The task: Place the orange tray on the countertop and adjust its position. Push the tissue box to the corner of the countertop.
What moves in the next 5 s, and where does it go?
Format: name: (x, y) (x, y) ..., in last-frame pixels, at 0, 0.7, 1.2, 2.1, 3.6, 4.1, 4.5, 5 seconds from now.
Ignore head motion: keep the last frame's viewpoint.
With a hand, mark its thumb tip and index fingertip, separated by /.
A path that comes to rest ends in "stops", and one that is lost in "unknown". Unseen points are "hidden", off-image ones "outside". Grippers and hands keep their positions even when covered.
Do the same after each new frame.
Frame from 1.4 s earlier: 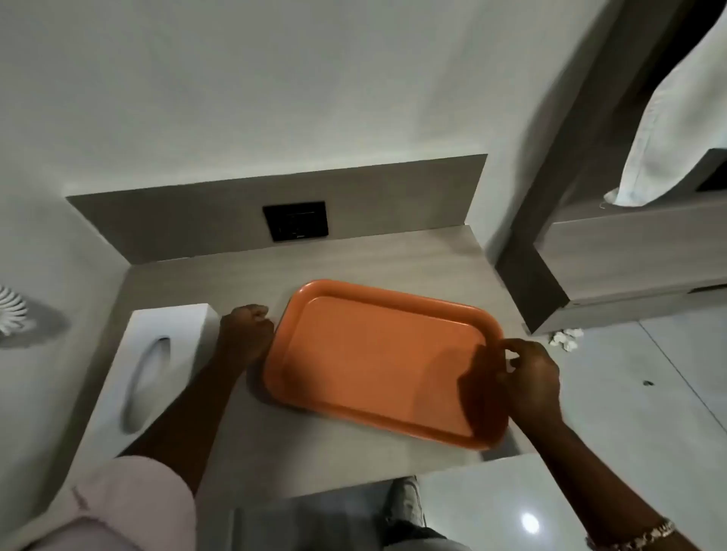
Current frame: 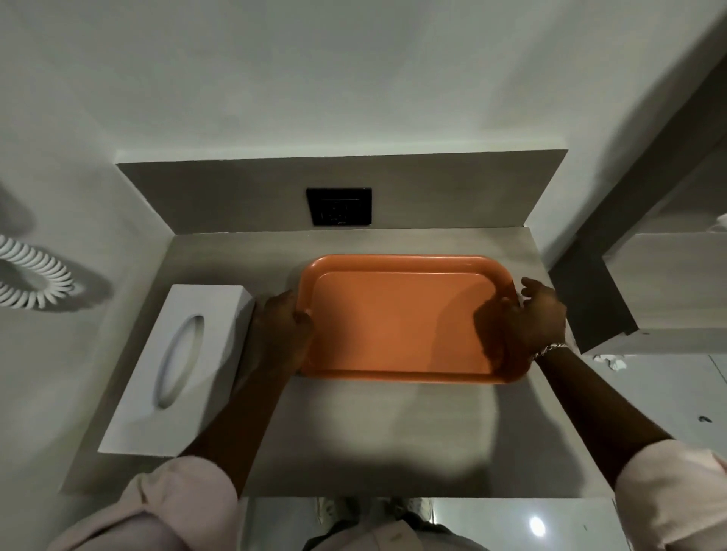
orange plastic tray: (409, 319) (408, 310) (404, 284) (401, 276) (410, 272) stops
white tissue box: (179, 364) (179, 364) (179, 364) (179, 364) (148, 342) (148, 336) (135, 335) (141, 324)
left hand: (303, 314)/(307, 311) (400, 416)/(380, 359) (396, 378)/(373, 326) (372, 353)/(339, 309) (189, 353)/(107, 341) (186, 345)/(111, 333) (174, 404)/(139, 362) (177, 405)/(148, 353)
right hand: (503, 297)/(516, 288) (405, 402)/(416, 354) (400, 365)/(411, 323) (386, 359)/(395, 317) (250, 428)/(241, 380) (252, 429)/(241, 382) (189, 393)/(160, 341) (185, 386)/(165, 335)

